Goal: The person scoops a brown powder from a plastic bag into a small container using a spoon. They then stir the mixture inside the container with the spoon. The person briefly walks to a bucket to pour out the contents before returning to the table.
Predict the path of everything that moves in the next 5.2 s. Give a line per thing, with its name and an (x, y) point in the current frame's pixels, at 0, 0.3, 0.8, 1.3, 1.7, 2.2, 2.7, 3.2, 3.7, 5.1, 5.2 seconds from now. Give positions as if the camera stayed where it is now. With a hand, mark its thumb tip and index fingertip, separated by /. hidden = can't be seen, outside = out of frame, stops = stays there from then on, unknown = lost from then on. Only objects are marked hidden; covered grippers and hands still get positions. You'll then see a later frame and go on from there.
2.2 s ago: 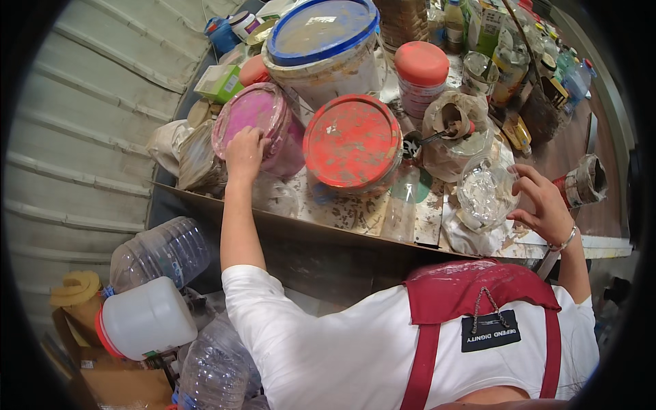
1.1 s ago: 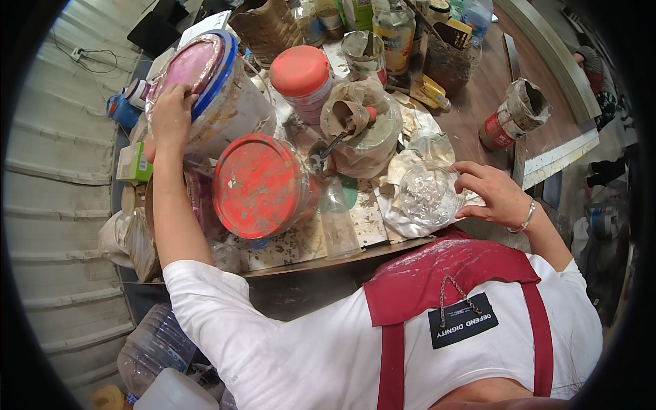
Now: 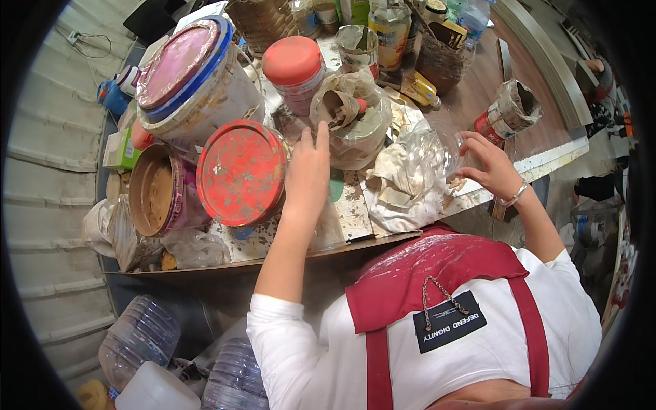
clear plastic cup: (433, 161) (441, 153) (458, 162) (462, 162) (474, 151) stops
metal spoon: (326, 130) (331, 126) (328, 121) (328, 129) hidden hidden hidden (380, 123) (385, 119) (386, 113) (387, 112)
small brown-stained cut-bottle container: (340, 108) (340, 108) (340, 108) (340, 108) (340, 108) (340, 108) (340, 108) (353, 118) (368, 119) (375, 111) (374, 111)
left hand: (318, 154)/(318, 125) (326, 137)/(322, 133) (320, 127)/(314, 126) (330, 141)/(322, 142) (362, 150)/(355, 153) (366, 163)/(364, 156) (299, 102)/(306, 80) (329, 101)/(336, 84) (361, 137)/(361, 88) (384, 119)/(375, 107) (382, 117)/(374, 108)
right hand: (460, 173)/(467, 155) (460, 169)/(468, 156) (473, 182)/(475, 152) (478, 181)/(485, 168) (402, 168)/(382, 174) (339, 142)/(345, 151) (365, 146)/(364, 156) (397, 134)/(397, 146) (401, 131)/(407, 130) (400, 125)/(404, 126) (400, 124)/(404, 125)

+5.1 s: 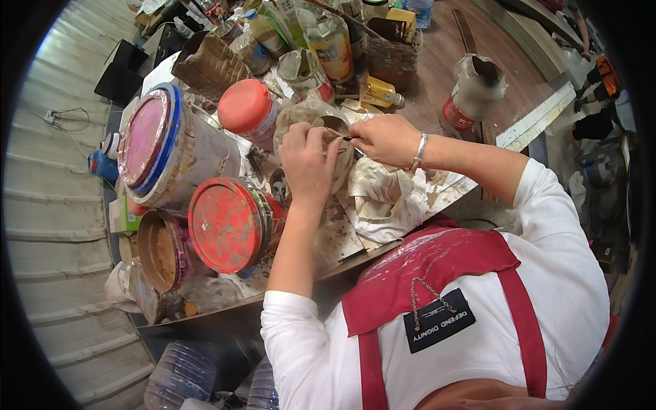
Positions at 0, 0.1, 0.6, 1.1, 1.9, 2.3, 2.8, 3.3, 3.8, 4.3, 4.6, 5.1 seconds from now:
left hand: (338, 143)/(324, 135) (336, 141)/(324, 136) (324, 143)/(317, 143) (310, 142)/(306, 144) (331, 164)/(302, 124) (324, 163)/(304, 124) (328, 153)/(300, 125) (330, 162)/(302, 115) (319, 163)/(290, 120) (323, 161)/(295, 120) (322, 161)/(295, 119) (328, 154)/(303, 118)
right hand: (356, 143)/(362, 141) (355, 143)/(361, 140) (355, 140)/(358, 140) (363, 137)/(366, 146) (360, 148)/(365, 144) (364, 147)/(363, 144) (355, 142)/(361, 140) (356, 140)/(355, 133) (351, 144)/(351, 136) (345, 140)/(351, 135) (345, 137)/(348, 132) (372, 150)/(365, 144)

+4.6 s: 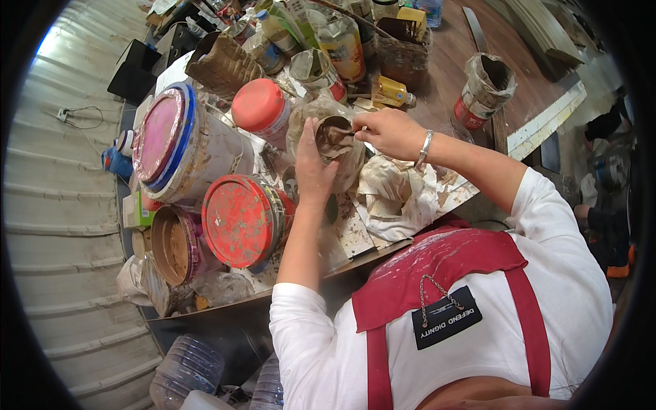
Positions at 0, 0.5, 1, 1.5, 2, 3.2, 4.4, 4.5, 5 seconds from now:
left hand: (335, 159)/(308, 118) (340, 153)/(315, 117) (341, 151)/(318, 116) (338, 155)/(317, 120) (340, 159)/(320, 122) (337, 140)/(331, 135) (339, 137)/(324, 126) (338, 137)/(323, 125) (337, 138)/(316, 123)
right hand: (357, 136)/(359, 131) (383, 149)/(376, 143) (377, 139)/(371, 135) (387, 153)/(379, 147) (367, 136)/(372, 139) (367, 143)/(368, 138) stops

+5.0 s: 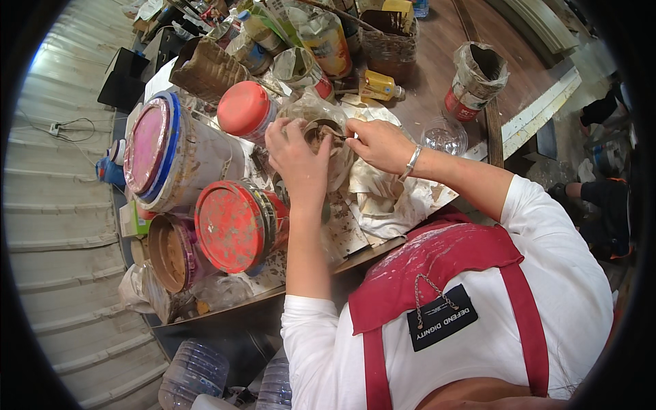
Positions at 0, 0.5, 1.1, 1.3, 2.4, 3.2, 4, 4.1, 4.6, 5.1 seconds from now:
metal spoon: (337, 133) (335, 136) (333, 140) (337, 138) (333, 133) (343, 135) (343, 145) stops
left hand: (323, 139)/(301, 124) (326, 143)/(299, 119) (325, 144)/(293, 118) (311, 145)/(281, 121) (322, 152)/(305, 146) (308, 142)/(302, 142) (299, 159)/(293, 152) (298, 161)/(293, 154) (313, 149)/(308, 145) (324, 148)/(321, 143)

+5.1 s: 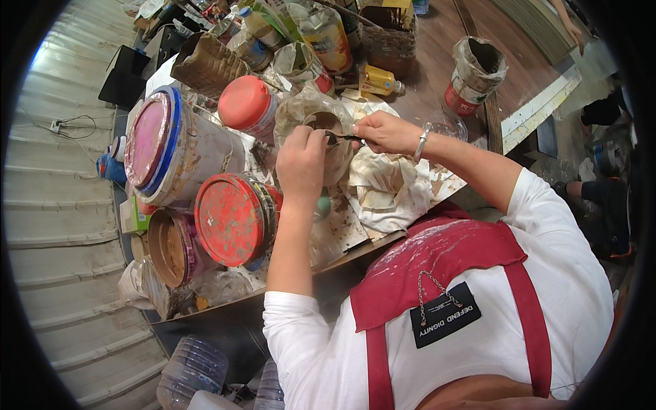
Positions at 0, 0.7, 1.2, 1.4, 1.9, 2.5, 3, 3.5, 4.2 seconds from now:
metal spoon: (343, 137) (342, 134) (337, 134) (331, 130) (330, 138) (327, 142) (328, 139) (331, 141) (335, 140)
left hand: (324, 141)/(321, 135) (324, 145)/(327, 139) (316, 130)/(318, 121) (302, 127)/(303, 128) (331, 149)/(343, 154) (331, 149)/(340, 155) (330, 147)/(338, 149) (315, 142)/(312, 138) (320, 154)/(322, 147)
right hand: (351, 129)/(357, 148) (345, 132)/(356, 134) (345, 135)/(350, 133) (341, 127)/(351, 133) (347, 144)/(352, 149) (347, 154)/(354, 151) (343, 140)/(348, 155) (342, 143)/(347, 149) (345, 140)/(349, 140)

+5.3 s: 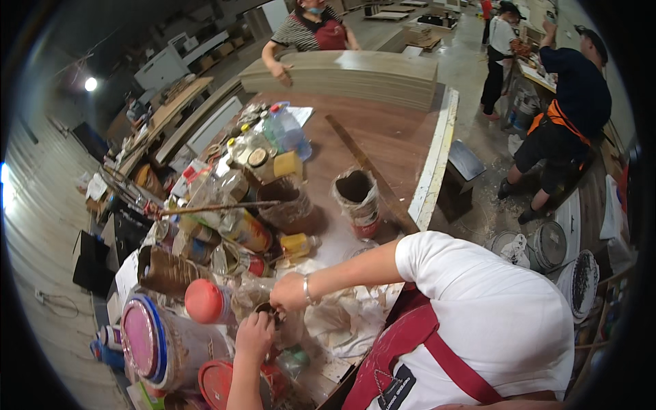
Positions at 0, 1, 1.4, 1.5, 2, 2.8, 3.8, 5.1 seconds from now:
left hand: (270, 326)/(271, 321) (274, 319)/(269, 316) (274, 317)/(271, 312) (273, 316)/(270, 312) (262, 316)/(259, 314) (288, 316)/(294, 313) (284, 313)/(291, 310) (280, 309)/(288, 306)
right hand: (286, 308)/(284, 307) (294, 304)/(297, 301) (287, 305)/(293, 301) (287, 305)/(294, 301) (290, 305)/(296, 301) (296, 304)/(292, 297) (298, 312)/(297, 305) (300, 305)/(292, 299)

